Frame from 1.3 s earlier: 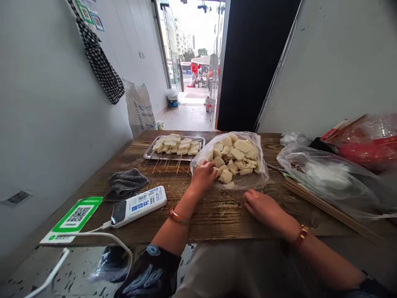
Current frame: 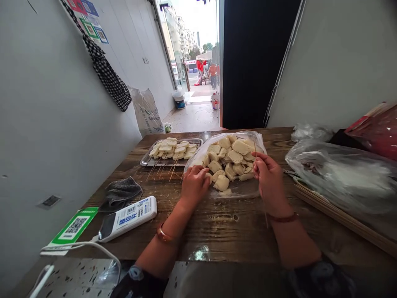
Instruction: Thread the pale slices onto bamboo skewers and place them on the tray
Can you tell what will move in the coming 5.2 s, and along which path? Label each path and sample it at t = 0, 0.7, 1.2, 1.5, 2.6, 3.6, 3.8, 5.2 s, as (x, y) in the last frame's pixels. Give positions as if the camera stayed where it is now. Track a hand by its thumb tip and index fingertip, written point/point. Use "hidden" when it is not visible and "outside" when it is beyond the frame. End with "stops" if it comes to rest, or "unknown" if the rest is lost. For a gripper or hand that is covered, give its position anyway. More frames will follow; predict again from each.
single bamboo skewer: (259, 172) (262, 165) (259, 159) (250, 164) (220, 178) (218, 182) stops
large oval pale slice: (241, 147) (241, 144) (243, 147) (225, 157) (204, 167) (200, 165) stops
left hand: (207, 177)/(209, 170) (237, 146)/(234, 140) (232, 151)/(230, 150) (222, 156)/(215, 156) (207, 168)/(205, 158) (202, 164)/(202, 160) stops
right hand: (254, 159)/(251, 155) (263, 155)/(256, 151) (260, 156)/(250, 152) (249, 160)/(241, 157) (222, 184)/(217, 175) (220, 187)/(213, 178) stops

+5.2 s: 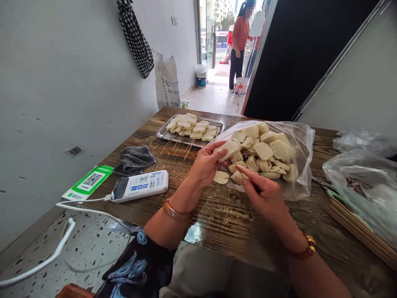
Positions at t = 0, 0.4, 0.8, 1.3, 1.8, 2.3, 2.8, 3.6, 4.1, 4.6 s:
large oval pale slice: (228, 150) (228, 150) (233, 152) (236, 155) (232, 158) (240, 163) (244, 161) (254, 150) (260, 149) (296, 143)
left hand: (231, 149)/(228, 143) (232, 150)/(229, 144) (238, 154)/(234, 146) (240, 157)/(237, 145) (235, 157)/(242, 150) (238, 161)/(248, 156) (243, 160)/(246, 150) unknown
right hand: (245, 180)/(236, 167) (244, 180)/(235, 166) (245, 178)/(237, 165) (245, 176)/(238, 165) (245, 179)/(240, 175) (247, 180)/(244, 180) (247, 173)/(245, 178) (258, 159)/(250, 160) (264, 161)/(256, 164) (295, 157)/(282, 157)

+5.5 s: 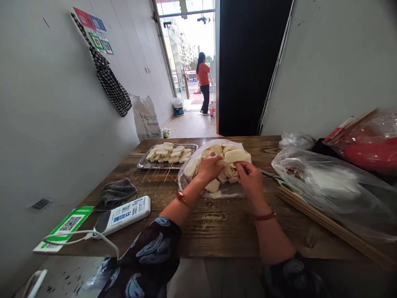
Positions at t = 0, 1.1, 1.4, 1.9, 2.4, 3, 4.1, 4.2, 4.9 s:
large oval pale slice: (236, 156) (206, 179) (205, 179) (204, 180) (206, 180) (207, 179) (203, 178) (202, 177) (206, 177)
oval pale slice: (220, 159) (192, 166) (193, 166) (192, 167) (193, 167) (198, 169) (190, 166) (188, 165) (195, 167)
left hand: (221, 166)/(222, 161) (192, 163)/(194, 163) (193, 163)/(195, 163) (192, 163)/(194, 163) (193, 165)/(195, 163) (200, 168)/(200, 164) (190, 164)/(195, 160) (187, 163)/(193, 160) (191, 166)/(196, 160)
right hand: (236, 164)/(233, 166) (209, 188)/(208, 190) (210, 187)/(207, 190) (209, 188)/(207, 190) (209, 187)/(208, 191) (210, 186)/(211, 191) (208, 188)/(206, 188) stops

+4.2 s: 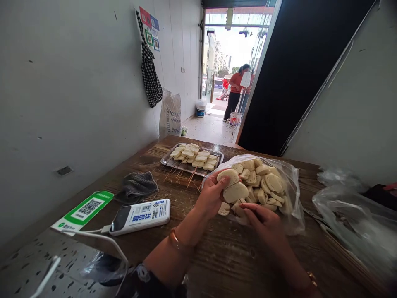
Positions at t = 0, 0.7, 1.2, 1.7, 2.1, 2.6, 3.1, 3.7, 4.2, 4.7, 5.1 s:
single bamboo skewer: (241, 203) (244, 205) (244, 207) (246, 209) (246, 209) (247, 209) (244, 208) (249, 204) (271, 193) (271, 193) (266, 194)
large oval pale slice: (236, 193) (241, 196) (242, 198) (244, 200) (244, 200) (245, 200) (243, 200) (243, 196) (270, 184) (270, 184) (265, 184)
oval pale slice: (228, 177) (233, 181) (236, 184) (237, 185) (237, 185) (238, 185) (237, 186) (239, 183) (267, 171) (267, 171) (261, 172)
thick squarish pale slice: hidden hidden hidden hidden hidden hidden hidden hidden (245, 205) (244, 196) (242, 188)
left hand: (232, 176)/(233, 172) (236, 181)/(236, 173) (231, 178)/(237, 176) (235, 182)/(240, 177) (237, 182)/(242, 179) (238, 183)/(242, 179) (239, 182)/(242, 179) (242, 181)/(242, 177) (244, 206)/(247, 197) (246, 198)/(245, 187) (243, 189)/(246, 179)
right hand: (244, 210)/(239, 207) (247, 210)/(242, 207) (246, 210)/(241, 209) (247, 211)/(243, 212) (247, 211)/(244, 213) (247, 210)/(246, 219) (245, 208)/(244, 216) (249, 206)/(242, 205) (273, 195)/(266, 192) (273, 195)/(266, 192) (268, 196)/(262, 193)

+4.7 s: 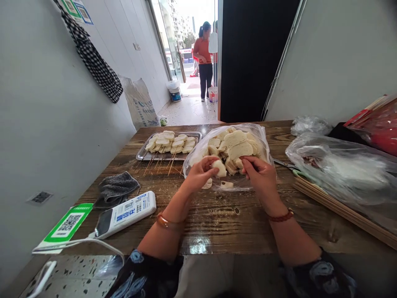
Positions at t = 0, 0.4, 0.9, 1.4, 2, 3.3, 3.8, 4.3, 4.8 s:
single bamboo skewer: (243, 159) (238, 161) (238, 161) (236, 164) (234, 164) (224, 180) (226, 176) stops
large oval pale slice: (240, 151) (236, 153) (236, 153) (234, 156) (232, 157) (219, 174) (222, 170) (224, 166) (222, 169)
oval pale slice: (235, 139) (231, 142) (229, 143) (228, 145) (226, 147) (209, 166) (212, 162) (215, 159) (214, 163)
thick squarish pale slice: (219, 169) (214, 162) (214, 164) (208, 160) (212, 162) (197, 154) stops
left hand: (220, 170)/(220, 161) (214, 163)/(217, 152) (216, 166)/(215, 159) (212, 163)/(209, 152) (207, 157)/(207, 155) (193, 153)/(192, 150) stops
right hand: (243, 160)/(239, 159) (239, 162)/(235, 161) (238, 164)/(235, 163) (236, 166)/(234, 165) (235, 166)/(232, 166) (224, 180)/(221, 182) (226, 177)/(224, 179) (227, 174)/(226, 175) (228, 176)/(226, 176)

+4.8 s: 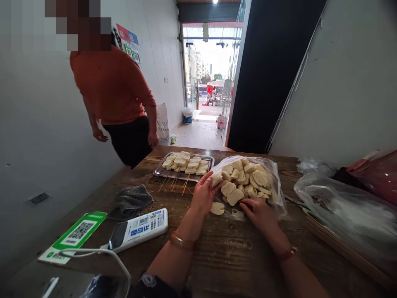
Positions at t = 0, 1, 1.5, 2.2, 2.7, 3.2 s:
thick squarish pale slice: (216, 180) (217, 182) (221, 184) (227, 183) (234, 183) (234, 183)
bundle of bamboo skewers: (344, 245) (344, 245) (344, 245) (344, 245) (344, 245) (356, 254)
left hand: (213, 177)/(213, 173) (214, 179)/(214, 176) (219, 180)/(219, 176) (230, 183)/(228, 176) (235, 184)/(232, 179) (235, 184)/(232, 180)

